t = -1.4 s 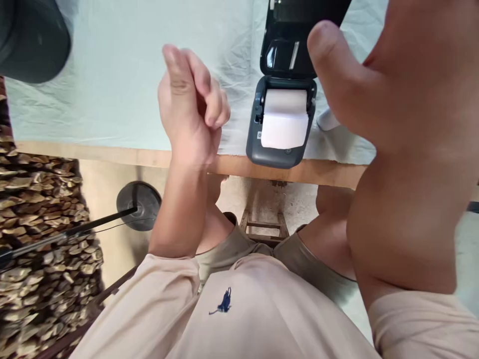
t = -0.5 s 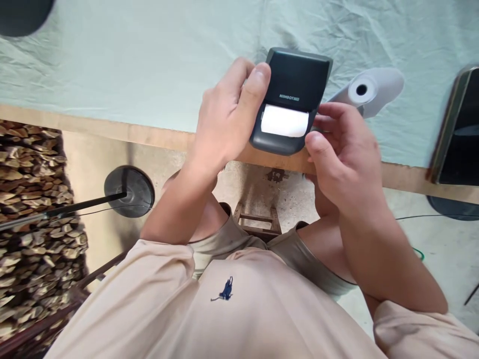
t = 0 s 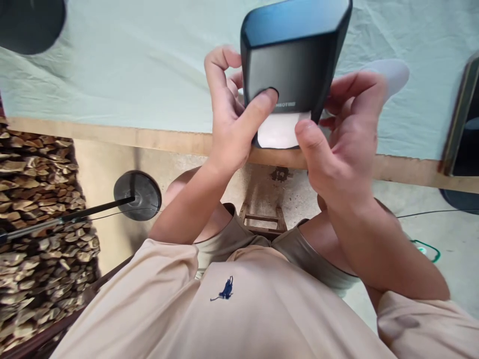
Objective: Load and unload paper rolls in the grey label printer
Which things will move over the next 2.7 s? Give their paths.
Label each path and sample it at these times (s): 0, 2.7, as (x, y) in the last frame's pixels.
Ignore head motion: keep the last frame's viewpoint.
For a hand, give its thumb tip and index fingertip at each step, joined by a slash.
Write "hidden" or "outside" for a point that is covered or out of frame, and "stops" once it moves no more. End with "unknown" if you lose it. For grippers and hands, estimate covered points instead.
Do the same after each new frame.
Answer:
grey label printer: (289, 80) (285, 104)
white paper roll with wide core: (281, 130) (287, 99)

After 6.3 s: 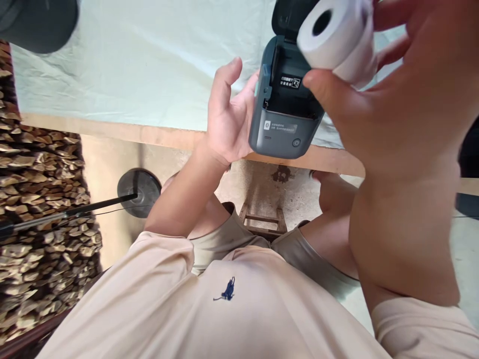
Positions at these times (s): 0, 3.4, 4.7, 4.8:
grey label printer: (287, 100) (298, 97) (281, 89) (277, 83)
white paper roll with narrow core: (337, 38) (301, 94) (411, 39) (383, 67)
left hand: (242, 54)/(293, 60) (269, 91)/(296, 58) (251, 72)/(283, 75) (243, 70)/(282, 72)
right hand: (307, 78)/(337, 11) outside (388, 70)/(385, 31) (367, 79)/(382, 57)

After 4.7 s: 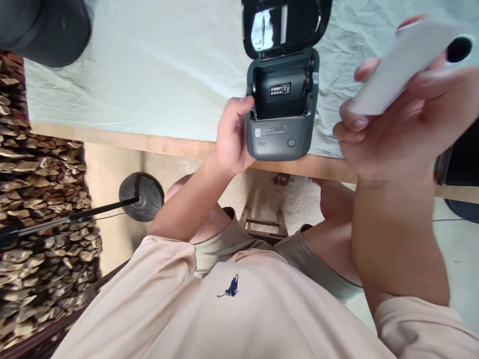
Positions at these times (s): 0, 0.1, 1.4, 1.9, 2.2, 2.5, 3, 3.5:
grey label printer: (282, 105) (278, 100) (283, 103) (289, 107) (289, 111) (289, 114) (292, 118) (294, 119)
white paper roll with narrow core: (397, 68) (374, 89) (340, 112) stops
white paper roll with wide core: (454, 52) (454, 52) hidden (449, 46) (337, 70) (352, 70) (304, 96) (299, 102)
left hand: (255, 90)/(284, 93) (247, 88)/(283, 91) (257, 86)/(286, 90) (264, 91)/(296, 86) unknown
right hand: (378, 92)/(375, 56) (361, 98)/(374, 78) unknown

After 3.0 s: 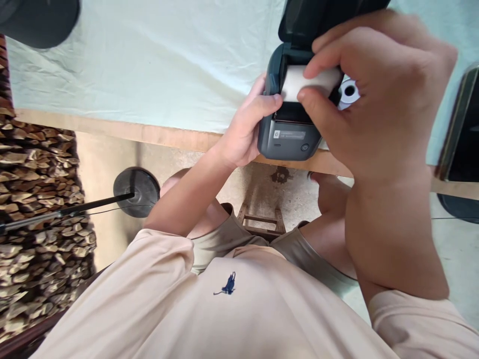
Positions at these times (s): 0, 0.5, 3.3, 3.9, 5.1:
white paper roll with wide core: (308, 82) (302, 90) (301, 104) (307, 114) (407, 60)
left hand: (280, 93)/(297, 76) (278, 89)/(302, 72) (275, 97)/(298, 80) (280, 104)/(303, 88) (275, 85)/(297, 77)
right hand: (307, 88)/(305, 75) (330, 79)/(321, 63) (324, 85)/(313, 63) (317, 121)/(306, 75) (354, 101)/(378, 54)

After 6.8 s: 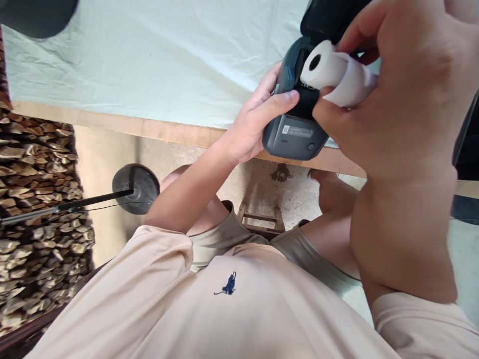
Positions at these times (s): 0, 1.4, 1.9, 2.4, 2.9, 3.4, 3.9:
grey label printer: (302, 105) (308, 98) (305, 98) (309, 99) (312, 100) (309, 104) (307, 105)
white paper roll with narrow core: (338, 74) (303, 133) (292, 142) (298, 139) (302, 134) (314, 93) (312, 102)
left hand: (286, 85)/(308, 57) (273, 118)/(282, 42) (288, 104)/(300, 81) (271, 90)/(285, 88) (269, 66)/(293, 78) (289, 81)/(318, 54) (288, 98)/(307, 82)
right hand: (324, 94)/(336, 53) (378, 74)/(366, 31) (312, 125)/(358, 40) (343, 112)/(359, 30) (340, 104)/(415, 4) unknown

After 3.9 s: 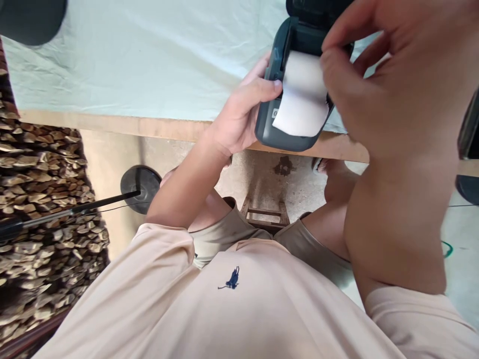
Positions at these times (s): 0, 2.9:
white paper roll with narrow core: (305, 84) (386, 47)
left hand: (279, 81)/(297, 61) (282, 75)/(293, 49)
right hand: (340, 49)/(318, 43) (338, 72)/(351, 14)

